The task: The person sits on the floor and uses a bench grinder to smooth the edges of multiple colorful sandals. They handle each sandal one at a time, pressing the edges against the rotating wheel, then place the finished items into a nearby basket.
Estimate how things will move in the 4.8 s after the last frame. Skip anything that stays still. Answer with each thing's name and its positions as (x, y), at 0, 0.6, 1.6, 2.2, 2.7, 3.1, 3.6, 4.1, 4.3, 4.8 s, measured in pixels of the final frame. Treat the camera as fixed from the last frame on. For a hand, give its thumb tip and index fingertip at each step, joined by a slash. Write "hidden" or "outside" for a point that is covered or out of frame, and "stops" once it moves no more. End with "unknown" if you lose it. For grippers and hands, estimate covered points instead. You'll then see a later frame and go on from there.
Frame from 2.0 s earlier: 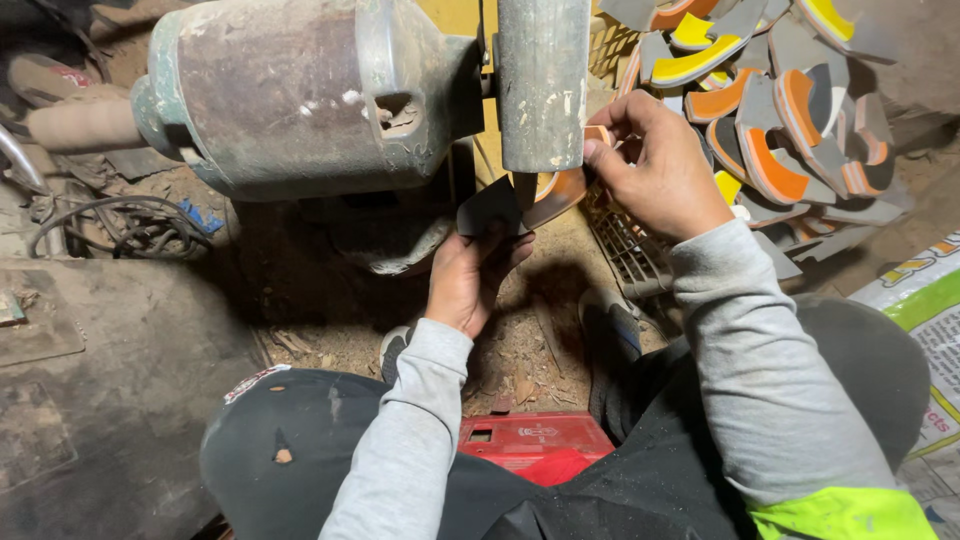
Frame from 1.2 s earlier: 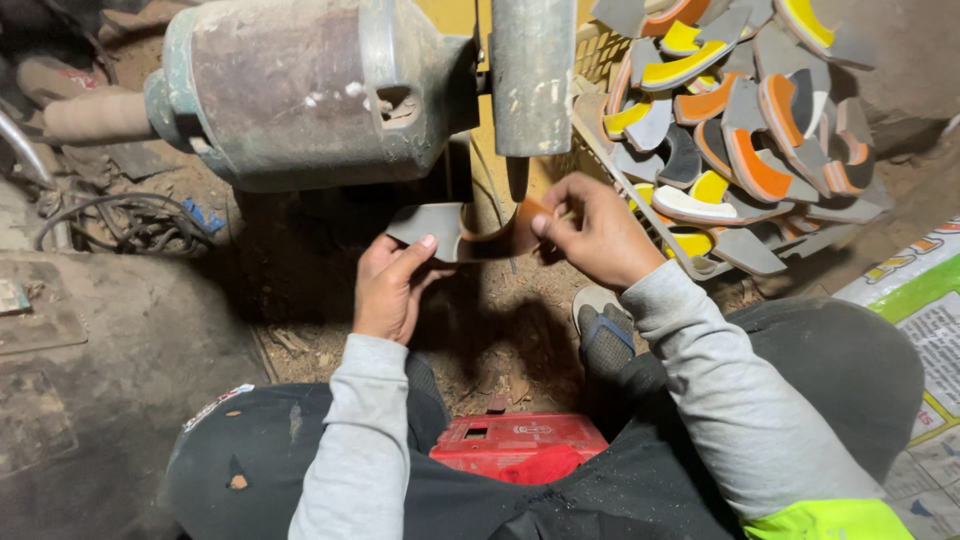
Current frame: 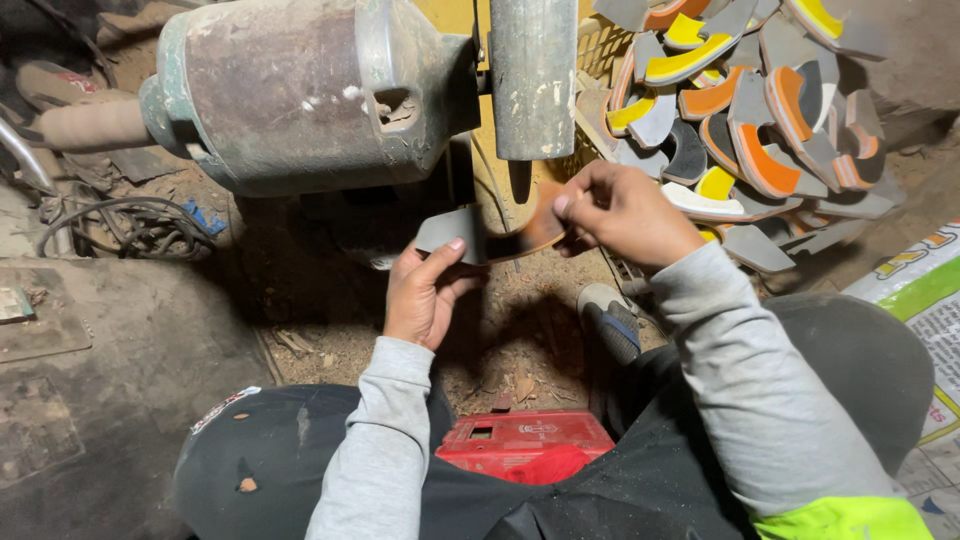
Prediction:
orange and grey curved sandal piece: (501, 243) (533, 196) (507, 210) (500, 221) (495, 227) (489, 233) (516, 215) (509, 208) (498, 218) (492, 230)
left hand: (454, 243)/(459, 226) (485, 213)/(499, 203) (462, 221)/(472, 205) (448, 223)/(453, 219) (443, 221)/(447, 228) (447, 231)/(438, 200) (469, 223)/(470, 205) (462, 216)/(468, 202) (453, 221)/(459, 209) (444, 226)/(447, 228)
right hand: (557, 202)/(566, 210) (564, 121)/(573, 147) (542, 152)/(549, 160) (538, 181)/(548, 189) (536, 203)/(557, 211) (542, 247)/(548, 245) (559, 172)/(568, 183) (550, 162)/(560, 171) (540, 176)/(547, 178) (537, 200)/(552, 206)

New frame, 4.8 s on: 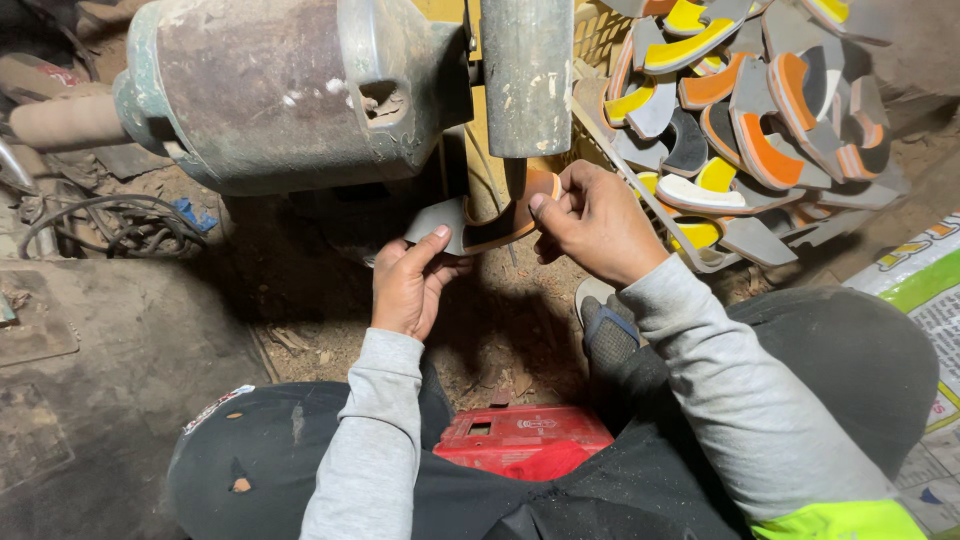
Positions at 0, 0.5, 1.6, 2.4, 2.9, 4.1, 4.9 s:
orange and grey curved sandal piece: (489, 234) (465, 263) (500, 232) (490, 246) (497, 239) (481, 244) (511, 409)
left hand: (439, 231)/(442, 233) (416, 236)/(413, 224) (447, 226)/(459, 217) (454, 238)/(444, 213) (445, 230)/(456, 215) (430, 230)/(431, 213) (461, 437)/(443, 410)
right hand: (537, 202)/(553, 207) (532, 281)/(541, 283) (545, 192)/(562, 205) (559, 232)/(565, 233) (539, 204)/(556, 212) (537, 208)/(545, 211) (604, 413)/(607, 376)

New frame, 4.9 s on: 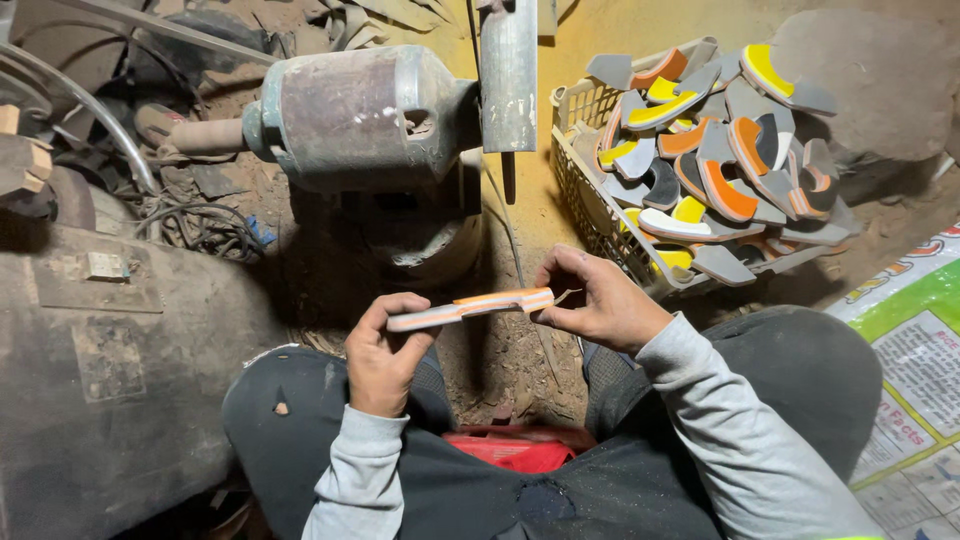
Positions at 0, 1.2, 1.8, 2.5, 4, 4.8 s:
orange and grey curved sandal piece: (473, 307) (483, 323) (518, 290) (548, 282) (551, 189) (539, 187)
left hand: (436, 328)/(424, 303) (415, 288)/(433, 285) (506, 326)/(524, 353) (518, 309)/(517, 285) (627, 217)/(610, 190) (585, 244)/(577, 238)
right hand: (538, 314)/(543, 290) (546, 335)/(538, 325) (554, 278)/(559, 255) (575, 259)/(551, 229) (570, 194)/(539, 143) (536, 176)/(528, 152)

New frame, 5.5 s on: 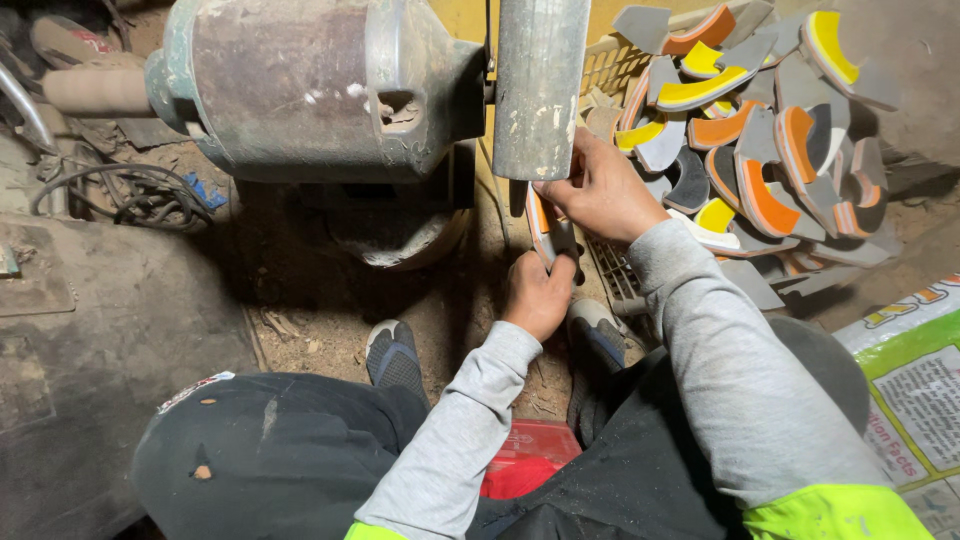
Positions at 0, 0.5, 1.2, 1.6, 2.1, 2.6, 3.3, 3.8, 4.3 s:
orange and grey curved sandal piece: (542, 220) (539, 214) (540, 208) (538, 211) (578, 260) (544, 220) (543, 204) (582, 307) (572, 347)
left hand: (565, 257)/(567, 272) (561, 244)/(568, 265) (558, 215)/(558, 214) (563, 251)/(566, 270) (604, 339)/(586, 301) (601, 288)/(610, 295) (599, 262)/(603, 270) (621, 393)/(627, 385) (596, 453)/(617, 452)
right hand: (543, 186)/(557, 162) (538, 165)/(552, 142) (540, 141)/(558, 125) (540, 164)/(557, 140) (612, 290)/(591, 218) (556, 212)/(569, 160) (555, 178)/(567, 125) (648, 357)/(631, 293) (642, 415)/(624, 339)

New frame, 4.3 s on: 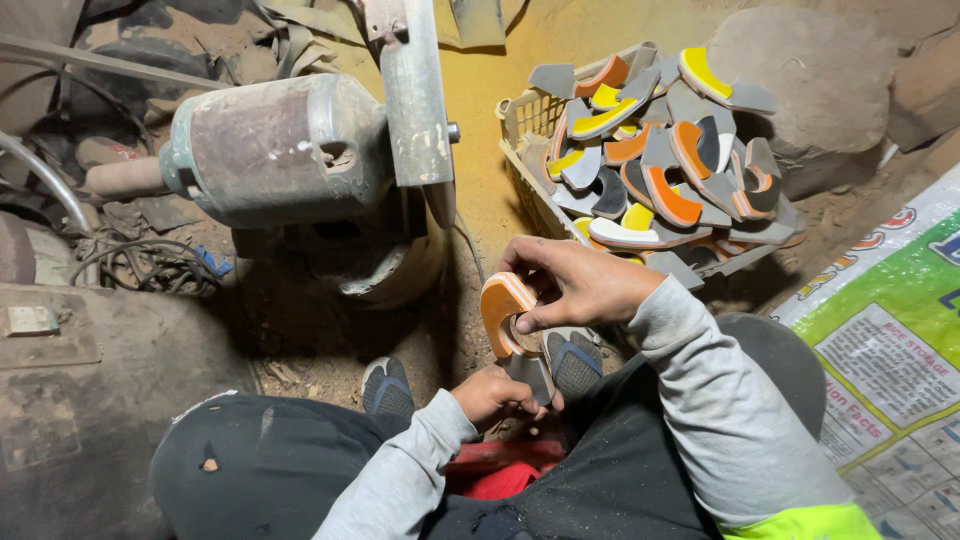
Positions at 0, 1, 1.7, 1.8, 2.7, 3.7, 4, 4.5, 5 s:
orange and grey curved sandal piece: (506, 322) (608, 138) (607, 148) (654, 158) hidden (670, 351) (670, 344) (797, 349) (834, 344)
green rice sack: (882, 353) (882, 353) (882, 353) (882, 353) (898, 379) (796, 336) (814, 359) stops
left hand: (530, 405)/(550, 404) (300, 384)/(313, 356) (352, 381)/(349, 358) (350, 392)/(347, 367) (351, 402)/(344, 374) (372, 373)/(365, 364) (364, 369)/(361, 361) (659, 414)/(665, 396) (692, 391)/(683, 372)
right hand: (519, 333)/(506, 282) (659, 119)/(679, 90) (612, 165)/(625, 132) (676, 180)/(686, 157) (676, 378)/(678, 377) (697, 299)/(711, 282) (665, 354)/(702, 337) (761, 354)/(782, 351) (875, 380)/(899, 375)

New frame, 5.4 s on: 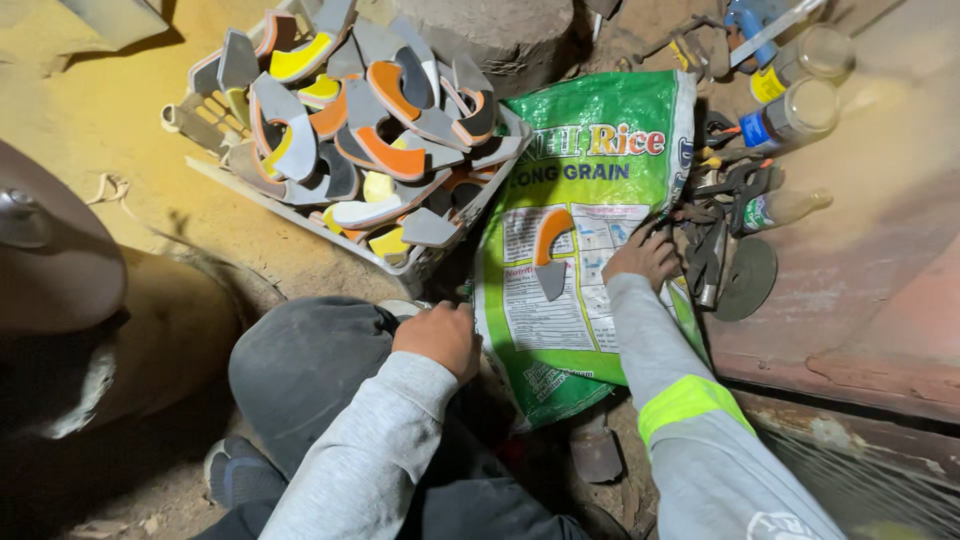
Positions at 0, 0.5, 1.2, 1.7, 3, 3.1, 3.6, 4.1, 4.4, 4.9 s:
green rice sack: (588, 247) (424, 258) stops
orange and grey curved sandal piece: hidden hidden outside outside (250, 388) stops
brown and grey curved sandal piece: hidden hidden hidden hidden hidden hidden (273, 528) (223, 319) (190, 263) (187, 285)
left hand: (470, 335)/(462, 321) outside outside outside outside outside outside outside (121, 508)/(96, 476) (244, 306)/(276, 298)
right hand: (622, 242)/(668, 201) (372, 335)/(348, 295) (288, 440)/(278, 437) (263, 467)/(238, 442) (269, 447)/(255, 428) (276, 444)/(263, 429) (223, 523)/(163, 497) (246, 336)/(241, 295) (200, 254)/(218, 243) (122, 258)/(158, 269)

